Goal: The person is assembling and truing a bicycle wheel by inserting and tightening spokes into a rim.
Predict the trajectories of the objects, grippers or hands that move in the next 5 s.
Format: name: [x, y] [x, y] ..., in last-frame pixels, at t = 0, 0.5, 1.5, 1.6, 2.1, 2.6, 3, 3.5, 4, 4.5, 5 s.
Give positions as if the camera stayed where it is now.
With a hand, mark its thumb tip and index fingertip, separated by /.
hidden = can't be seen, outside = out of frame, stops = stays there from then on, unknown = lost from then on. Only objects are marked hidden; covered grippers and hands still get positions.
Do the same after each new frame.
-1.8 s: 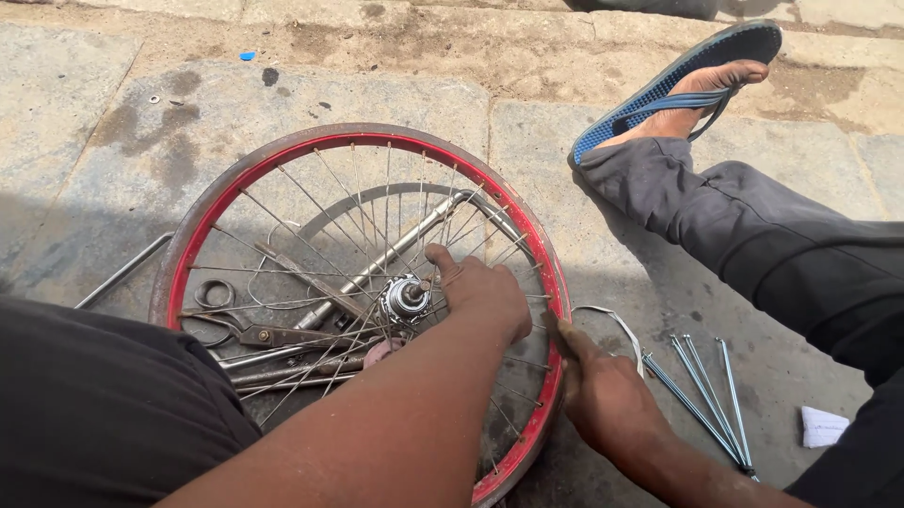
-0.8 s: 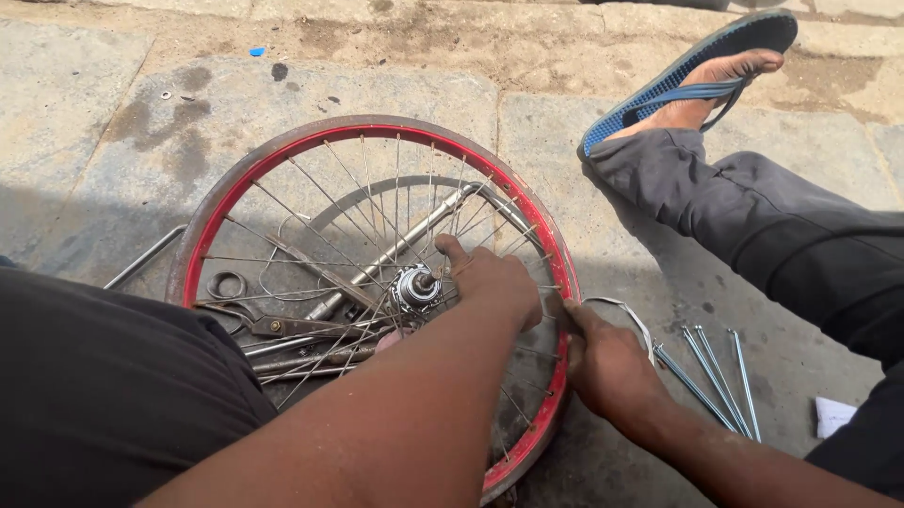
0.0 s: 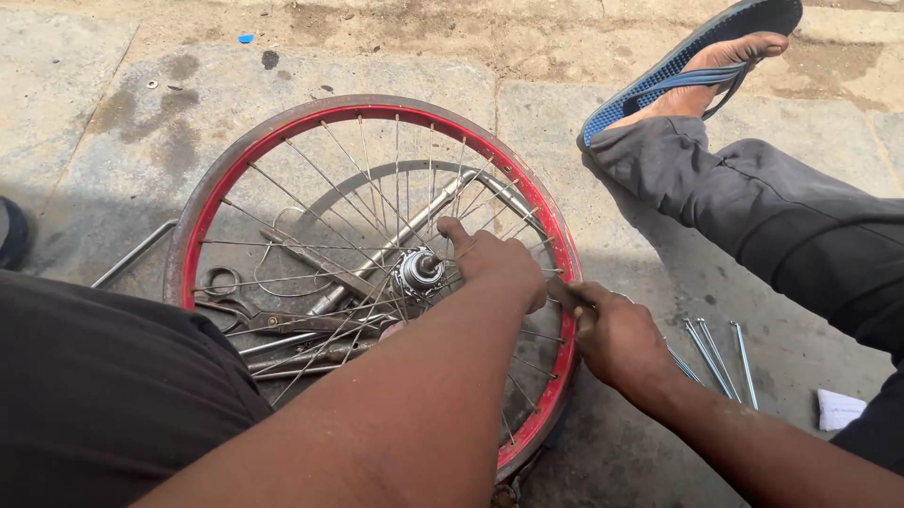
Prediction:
flat rusty metal file: [566, 295] [564, 299] [568, 294] [571, 290] [568, 289] [565, 288] [572, 306] [577, 304] [579, 313] [577, 310] [580, 318]
right hand: [581, 314]/[576, 289] [574, 321]/[570, 292] [576, 313]/[573, 284] [580, 314]/[576, 285] [578, 319]/[576, 291] [576, 318]/[575, 288] [578, 320]/[576, 292] [582, 320]/[579, 292] [583, 325]/[581, 295] [580, 333]/[586, 301] [581, 336]/[588, 307]

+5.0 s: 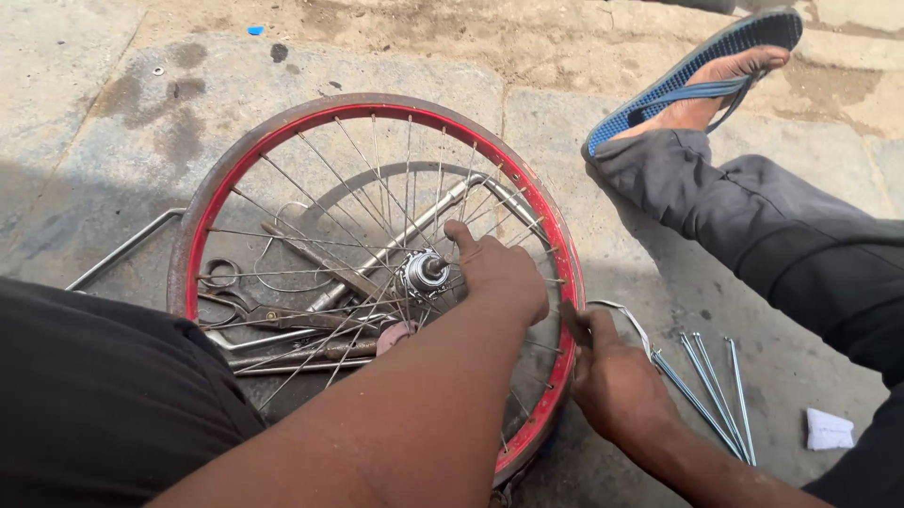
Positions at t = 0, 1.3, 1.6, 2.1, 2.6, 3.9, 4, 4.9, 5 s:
red bicycle wheel: [405, 278] [395, 270] [376, 272] [362, 284] [386, 285] stops
flat rusty metal file: [576, 325] [612, 384] [586, 458] [568, 466] stops
left hand: [519, 301]/[509, 277] [510, 301]/[502, 275] [505, 293]/[495, 270] [545, 283]/[515, 223] [419, 89]/[359, 70] outside outside/[227, 9] outside/[412, 30] outside/[415, 42]
right hand: [577, 343]/[585, 314] [622, 396]/[625, 375] [613, 438]/[611, 420] [540, 441]/[547, 396] [496, 397]/[502, 359] [545, 450]/[548, 384] [562, 456]/[558, 397] [544, 413]/[551, 350] [545, 406]/[554, 342]

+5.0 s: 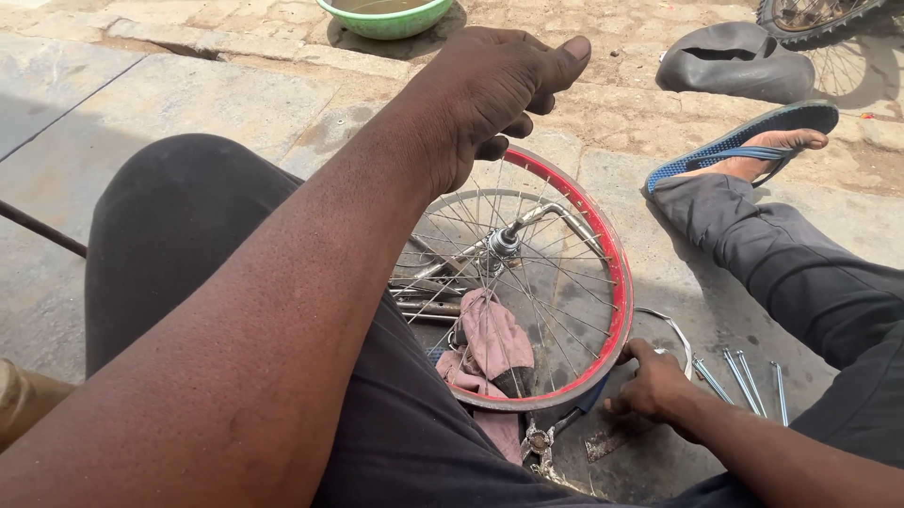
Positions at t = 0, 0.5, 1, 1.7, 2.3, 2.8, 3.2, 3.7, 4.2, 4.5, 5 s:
red bicycle wheel: [499, 255] [497, 242] [499, 246] [503, 248] [499, 250] [509, 247] [527, 243] [563, 212] stops
blue-handled cutting pliers: [557, 426] [557, 426] [566, 452] [756, 294] [672, 347] [652, 333] [660, 330] [657, 309] [645, 317] [640, 315] [646, 337]
left hand: [584, 49]/[554, 88] [588, 58]/[553, 101] [596, 204]/[564, 194] [533, 384]/[538, 343] [508, 289]/[503, 224] [518, 286]/[507, 225] [530, 279]/[511, 217] [688, 292]/[630, 344] [677, 314]/[675, 365] [670, 309]/[661, 361] [650, 324]/[667, 383]
right hand: [607, 407]/[621, 356] [628, 390]/[620, 334] [625, 432]/[616, 412] [752, 339]/[743, 349] [650, 349]/[633, 369] [640, 345]/[624, 353] [636, 327]/[635, 350] [628, 370]/[646, 374] [642, 383]/[657, 384] [639, 378]/[685, 363] [640, 362]/[641, 392]

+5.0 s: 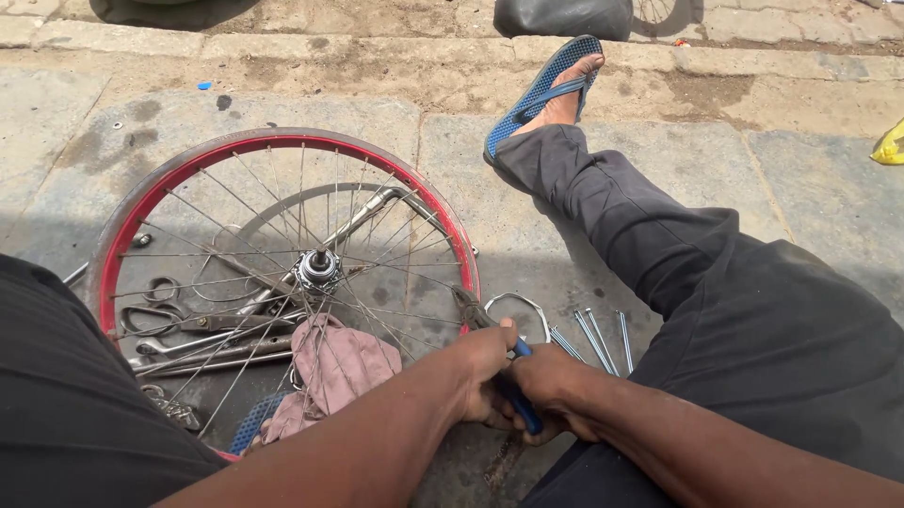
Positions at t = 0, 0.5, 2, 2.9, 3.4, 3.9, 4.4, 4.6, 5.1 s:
red bicycle wheel: [304, 282] [304, 282] [350, 190] [346, 210] [353, 202] [328, 236] [292, 325] [277, 337] [343, 360]
blue-handled cutting pliers: [497, 346] [503, 370] [474, 343] [458, 357] [542, 334] [494, 442] stops
bent wheel spoke: hidden hidden hidden [438, 272] [458, 292] [478, 312] [414, 273] [413, 270] [443, 277]
left hand: [510, 319]/[535, 376] [517, 333]/[502, 376] [223, 98]/[151, 81] [206, 138]/[159, 142] [197, 145]/[153, 151] [196, 161]/[140, 158] [225, 162]/[128, 166] [178, 144]/[105, 170] [312, 168]/[258, 165]
right hand: [502, 367]/[506, 400] [504, 362]/[499, 386] [469, 374]/[469, 370] [473, 335]/[448, 364] [539, 321]/[521, 333] [483, 304]/[506, 288] [417, 279]/[413, 282] [413, 276]/[408, 292] [459, 262]/[461, 280]

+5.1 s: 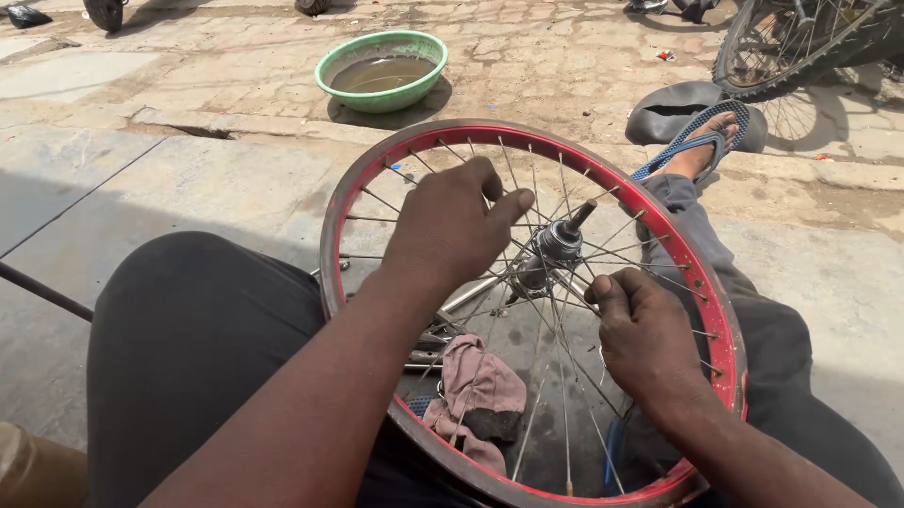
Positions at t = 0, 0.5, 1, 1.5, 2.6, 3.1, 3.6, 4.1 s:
red bicycle wheel: [537, 289] [550, 287] [549, 285] [541, 291] [546, 284] [567, 238] [592, 254] [599, 270]
bent wheel spoke: [582, 286] [601, 283] [621, 282] [603, 264] [600, 262] [625, 260] [654, 259] [631, 264]
left hand: [514, 190]/[474, 191] [586, 296]/[506, 250] [580, 297]/[508, 254] [576, 291]/[503, 258] [581, 285]/[502, 255] [560, 202]/[489, 216] [574, 219]/[497, 226] [586, 228]/[507, 236]
right hand: [596, 276]/[593, 296] [617, 286]/[615, 289] [629, 298]/[660, 291] [620, 293]/[617, 253] [599, 282]/[633, 238] outside [680, 299]/[668, 297] [663, 280]/[657, 283]

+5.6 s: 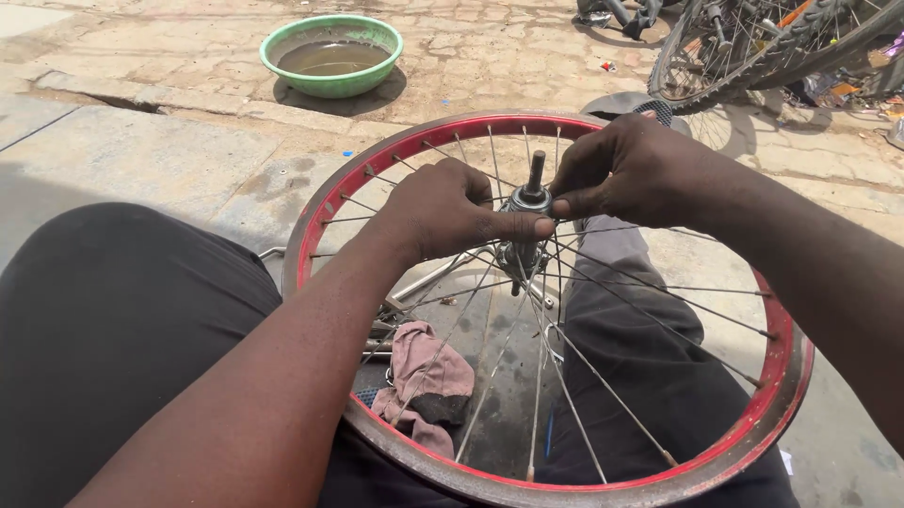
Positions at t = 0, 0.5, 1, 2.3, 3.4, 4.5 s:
red bicycle wheel: [530, 275] [521, 311] [536, 366] [548, 252] [580, 308] [586, 321]
bent wheel spoke: [557, 226] [545, 283] [541, 335] [569, 254] [597, 294] hidden
left hand: [545, 236]/[477, 236] [539, 292]/[471, 275] [538, 346]/[489, 334] [534, 198]/[511, 197] [517, 238]/[520, 257] [529, 266]/[524, 272]
right hand: [547, 213]/[550, 198] [549, 265]/[550, 259] [543, 315]/[546, 306] [591, 288]/[579, 272] [606, 295]/[604, 300] [819, 184]/[710, 206]

